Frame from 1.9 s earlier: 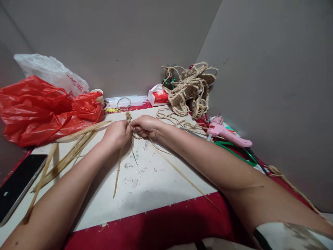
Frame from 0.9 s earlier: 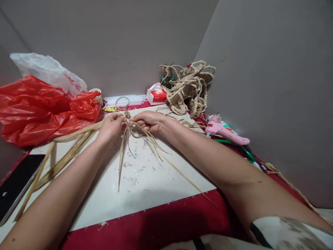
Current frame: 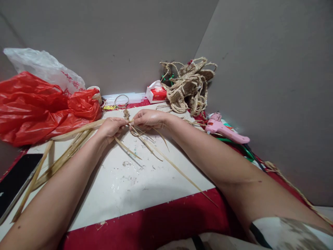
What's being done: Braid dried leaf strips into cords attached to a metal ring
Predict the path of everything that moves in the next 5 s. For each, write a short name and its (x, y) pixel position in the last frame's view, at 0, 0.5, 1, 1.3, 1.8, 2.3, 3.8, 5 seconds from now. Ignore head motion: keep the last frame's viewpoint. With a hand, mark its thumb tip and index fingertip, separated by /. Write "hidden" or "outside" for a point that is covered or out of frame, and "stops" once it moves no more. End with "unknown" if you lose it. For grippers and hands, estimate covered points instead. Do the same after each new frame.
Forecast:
thin dried leaf strip: (180, 171) (180, 171) (180, 172) (186, 165) (145, 158) (147, 151) (146, 163) hidden
right hand: (130, 126)/(133, 129) (136, 118)/(137, 119) (154, 147)/(157, 148) (168, 139)/(169, 142) (133, 126)/(132, 126) (133, 124)/(132, 125) (130, 127)/(132, 132) (122, 120)/(126, 125)

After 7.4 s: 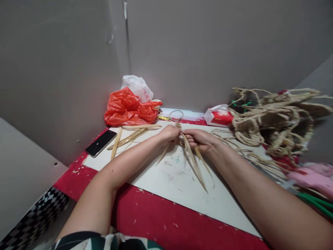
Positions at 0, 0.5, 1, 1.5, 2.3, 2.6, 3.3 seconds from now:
left hand: (180, 132)/(180, 135) (179, 133)/(177, 137) (181, 133)/(177, 136) (179, 133)/(173, 134) (179, 135)/(176, 137) (175, 134)/(172, 139) (176, 129)/(176, 132)
right hand: (178, 133)/(184, 134) (179, 136)/(181, 139) (185, 135)/(188, 139) (171, 144)/(172, 149) (174, 132)/(183, 136) (175, 133)/(178, 136) (177, 133)/(180, 135)

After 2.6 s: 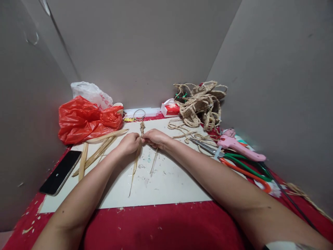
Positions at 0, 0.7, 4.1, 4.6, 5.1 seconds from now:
thin dried leaf strip: (104, 156) (104, 156) (104, 156) (102, 150) (100, 142)
left hand: (142, 139)/(141, 144) (141, 133)/(143, 137) unknown
right hand: (142, 137)/(145, 140) (144, 137)/(146, 139) (97, 156)/(97, 156) (95, 170)/(97, 172) (91, 127)/(98, 125)

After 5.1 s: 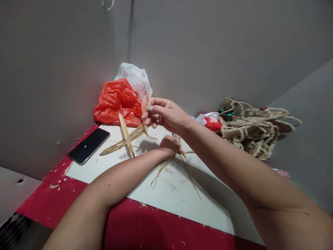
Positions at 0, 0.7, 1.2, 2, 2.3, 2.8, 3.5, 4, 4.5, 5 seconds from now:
thin dried leaf strip: (145, 128) (194, 190) (187, 189) (202, 155) (199, 154) (198, 159) (206, 161) (211, 163) (206, 168) hidden
right hand: (147, 109)/(152, 109) (232, 210)/(211, 199) (174, 166)/(180, 173) (197, 140)/(199, 149) (196, 138)/(196, 146) (190, 142)/(187, 147) (196, 134)/(192, 140) (184, 139)/(188, 143) (182, 142)/(183, 146) (180, 143)/(190, 146)

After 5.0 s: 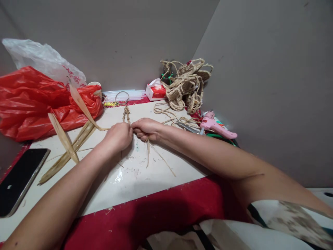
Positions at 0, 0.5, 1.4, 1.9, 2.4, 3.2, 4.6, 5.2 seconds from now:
left hand: (132, 132)/(131, 136) (144, 139)/(139, 143) (134, 125)/(133, 132) (136, 129)/(131, 133) (134, 126)/(134, 132) (132, 123)/(129, 126) (136, 135)/(135, 136) (132, 125)/(130, 130)
right hand: (131, 128)/(138, 128) (132, 129)/(134, 130) (136, 126)/(143, 127) (137, 128)/(141, 128) (137, 126)/(137, 131) (133, 153)/(136, 145) (129, 130)/(136, 130) (130, 127)/(132, 130)

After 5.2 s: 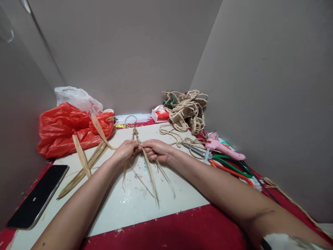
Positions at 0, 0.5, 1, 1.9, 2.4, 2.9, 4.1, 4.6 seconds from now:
left hand: (141, 145)/(140, 150) (143, 148)/(143, 154) (142, 148)/(141, 152) (144, 147)/(142, 150) (144, 151)/(142, 155) (145, 161)/(144, 163) (142, 149)/(142, 155) (143, 149)/(142, 155)
right hand: (140, 147)/(141, 149) (143, 151)/(144, 156) (146, 150)/(147, 156) (142, 139)/(144, 147) (140, 147)/(148, 151) (140, 152)/(149, 150) (142, 151)/(144, 156) (148, 149)/(148, 154)

